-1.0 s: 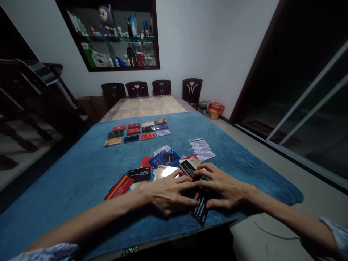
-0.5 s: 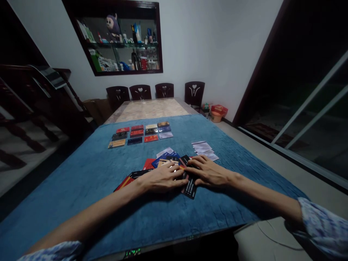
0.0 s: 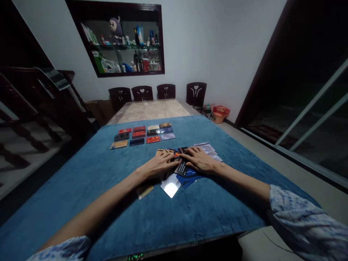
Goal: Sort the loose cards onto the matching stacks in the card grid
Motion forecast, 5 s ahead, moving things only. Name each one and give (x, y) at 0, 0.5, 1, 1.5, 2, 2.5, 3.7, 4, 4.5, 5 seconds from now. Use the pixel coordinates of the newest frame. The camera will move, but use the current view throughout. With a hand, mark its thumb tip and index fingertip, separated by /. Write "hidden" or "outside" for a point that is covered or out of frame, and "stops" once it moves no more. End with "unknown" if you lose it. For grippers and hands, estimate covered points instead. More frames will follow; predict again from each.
red card with yellow stripe: (140, 178) (147, 171) (153, 165) (157, 160) (157, 150) (156, 152) (155, 155) (155, 156) (155, 157) (154, 153)
black card with white lettering: (182, 167) (183, 157) (183, 155) (182, 154) (176, 152) hidden hidden hidden hidden hidden
left hand: (172, 167)/(181, 163) (166, 160)/(174, 157) (147, 193)/(151, 167) (162, 182)/(164, 161) (168, 167)/(168, 156) (147, 180)/(153, 160) (155, 162)/(153, 160) (156, 162)/(153, 162) (152, 162)/(151, 165) (147, 155)/(151, 157)
right hand: (184, 164)/(178, 155) (187, 155)/(178, 148) (195, 151)/(198, 143) (185, 154)/(187, 149) (176, 155)/(181, 147) (172, 151)/(175, 146) (162, 156)/(154, 153) (161, 158)/(158, 154) (160, 157)/(160, 154) (160, 153)/(156, 153)

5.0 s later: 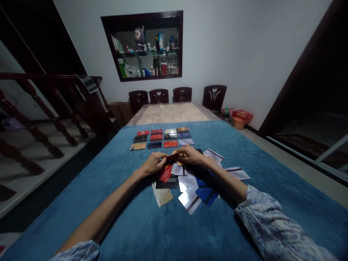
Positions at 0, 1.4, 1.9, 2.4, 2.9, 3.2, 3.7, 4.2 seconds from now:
red card with yellow stripe: (172, 157) (168, 154) (163, 152) (159, 154) (157, 156) (157, 156) (156, 154) (157, 151)
left hand: (165, 159)/(170, 161) (161, 157)/(165, 157) (156, 154)/(160, 148) (152, 154)/(152, 154) (148, 158)/(154, 152) (149, 157)/(154, 152) (152, 158)/(155, 151) (153, 158)/(156, 149)
right hand: (178, 158)/(174, 157) (174, 152)/(174, 154) (165, 150)/(163, 149) (165, 155)/(161, 153) (166, 160)/(161, 151) (165, 158)/(160, 151) (165, 157)/(161, 148) (166, 156)/(164, 148)

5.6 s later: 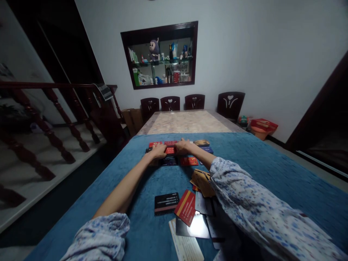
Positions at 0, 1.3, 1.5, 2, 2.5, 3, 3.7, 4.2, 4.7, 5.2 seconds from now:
gold VIP card: (203, 183) (203, 183) (203, 183) (203, 183) (203, 184) (198, 183) (197, 184) (196, 181) (191, 174) (190, 173)
left hand: (164, 155)/(166, 152) (164, 155)/(167, 151) (166, 158)/(169, 154) (186, 176)/(191, 172) (205, 196)/(210, 193) (198, 194)/(194, 194) (202, 198)/(192, 195) (187, 188)/(190, 191) (179, 180)/(186, 175) (181, 180)/(186, 174)
right hand: (175, 155)/(176, 151) (178, 154)/(178, 150) (182, 157)/(180, 152) (197, 165)/(193, 164) (206, 174)/(197, 178) (206, 180)/(199, 181) (204, 186)/(199, 185) (203, 178)/(196, 179) (200, 174)/(192, 166) (200, 178)/(192, 167)

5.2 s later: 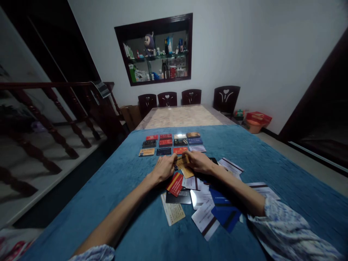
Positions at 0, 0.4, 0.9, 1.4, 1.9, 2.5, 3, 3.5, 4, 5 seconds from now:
gold VIP card: (181, 160) (180, 161) (180, 161) (178, 160) (164, 158) (148, 152) stops
left hand: (172, 165)/(177, 161) (170, 163)/(176, 159) (172, 168)/(176, 156) (171, 166)/(173, 158) (156, 164)/(162, 155) (142, 158)/(147, 151) (139, 157)/(144, 151) (141, 158)/(145, 153) (141, 157)/(145, 152) (141, 152)/(142, 153)
right hand: (189, 164)/(183, 155) (187, 164)/(182, 156) (186, 165)/(182, 155) (185, 166)/(182, 155) (172, 164)/(171, 157) (156, 157)/(156, 152) (151, 155)/(152, 151) (153, 155)/(153, 153) (153, 155)/(153, 153) (175, 151)/(172, 149)

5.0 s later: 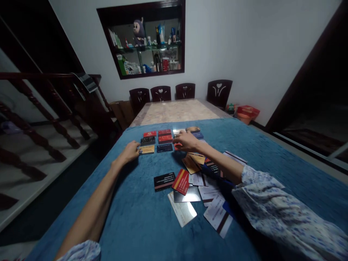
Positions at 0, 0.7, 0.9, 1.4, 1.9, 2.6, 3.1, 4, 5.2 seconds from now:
red card with yellow stripe: (181, 182) (181, 182) (181, 182) (183, 181) (177, 178) (175, 175) (172, 171) (171, 164) (170, 167)
right hand: (177, 147)/(173, 145) (191, 150)/(187, 150) (192, 152)/(187, 151) (186, 166)/(180, 166) (183, 176)/(177, 171) (180, 178)/(179, 173) (178, 169)/(178, 170) (179, 162)/(177, 163) (173, 163)/(169, 162)

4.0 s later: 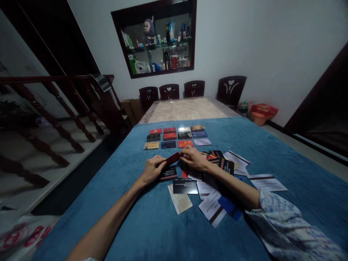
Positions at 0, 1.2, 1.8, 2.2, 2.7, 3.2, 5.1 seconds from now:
red card with yellow stripe: (172, 159) (171, 161) (168, 162) (168, 160) (168, 158) (170, 147) (168, 135)
left hand: (166, 162)/(169, 164) (165, 161)/(168, 160) (159, 162)/(162, 161) (160, 165)/(164, 157) (162, 165)/(165, 154) (163, 153)/(166, 143) (165, 141)/(165, 138)
right hand: (180, 158)/(179, 159) (174, 158)/(171, 158) (177, 160)/(172, 158) (177, 163)/(171, 155) (177, 161)/(172, 152) (178, 153)/(174, 143) (175, 140)/(174, 136)

